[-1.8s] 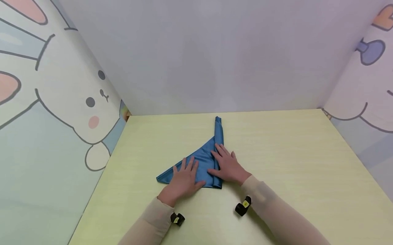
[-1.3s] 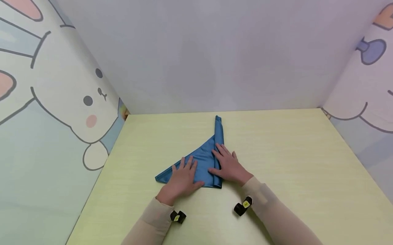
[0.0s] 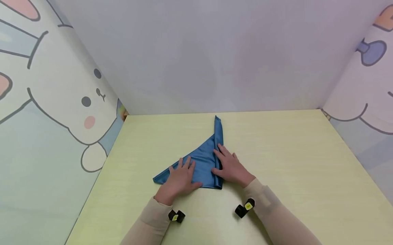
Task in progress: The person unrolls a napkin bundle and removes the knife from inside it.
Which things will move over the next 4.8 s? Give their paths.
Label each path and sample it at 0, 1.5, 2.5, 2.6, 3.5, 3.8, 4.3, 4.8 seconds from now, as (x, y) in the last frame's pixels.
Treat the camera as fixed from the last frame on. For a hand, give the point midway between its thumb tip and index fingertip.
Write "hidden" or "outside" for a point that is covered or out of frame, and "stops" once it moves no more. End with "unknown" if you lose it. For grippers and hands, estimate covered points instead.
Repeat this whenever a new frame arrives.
left hand: (198, 174) (190, 175) (187, 174) (187, 173) unknown

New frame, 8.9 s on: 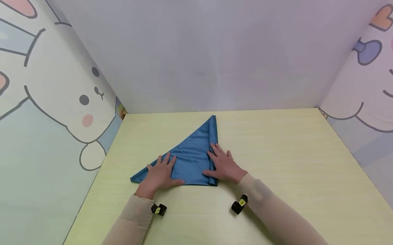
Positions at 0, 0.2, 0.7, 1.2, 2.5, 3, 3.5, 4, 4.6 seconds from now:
left hand: (179, 170) (179, 169) (180, 168) (179, 168) (179, 169) (187, 169) (182, 169) (179, 169) unknown

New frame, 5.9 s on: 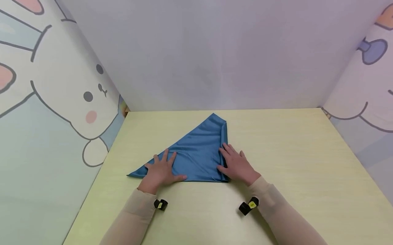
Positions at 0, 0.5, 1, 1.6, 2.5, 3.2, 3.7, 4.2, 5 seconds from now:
right hand: (219, 159) (224, 158) (225, 159) (230, 162) (225, 166) (228, 165) (230, 165) (231, 165) (242, 162)

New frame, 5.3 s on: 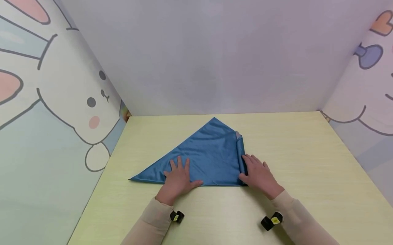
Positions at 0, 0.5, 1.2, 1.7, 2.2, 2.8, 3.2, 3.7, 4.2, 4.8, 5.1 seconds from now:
table knife: (238, 135) (238, 135) (237, 135) (238, 134) (238, 134) (239, 135) (240, 135) (241, 135) (244, 139) stops
right hand: (244, 166) (245, 165) (234, 160) stops

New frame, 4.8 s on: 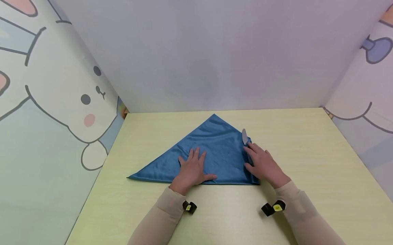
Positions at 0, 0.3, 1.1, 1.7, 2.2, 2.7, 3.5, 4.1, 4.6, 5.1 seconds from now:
table knife: (244, 137) (246, 137) (247, 137) (247, 137) (246, 137) (249, 137) (257, 139) stops
right hand: (247, 157) (248, 160) (251, 159) (250, 167) (253, 166) (258, 166) (262, 166) (265, 165) (259, 167) (261, 167)

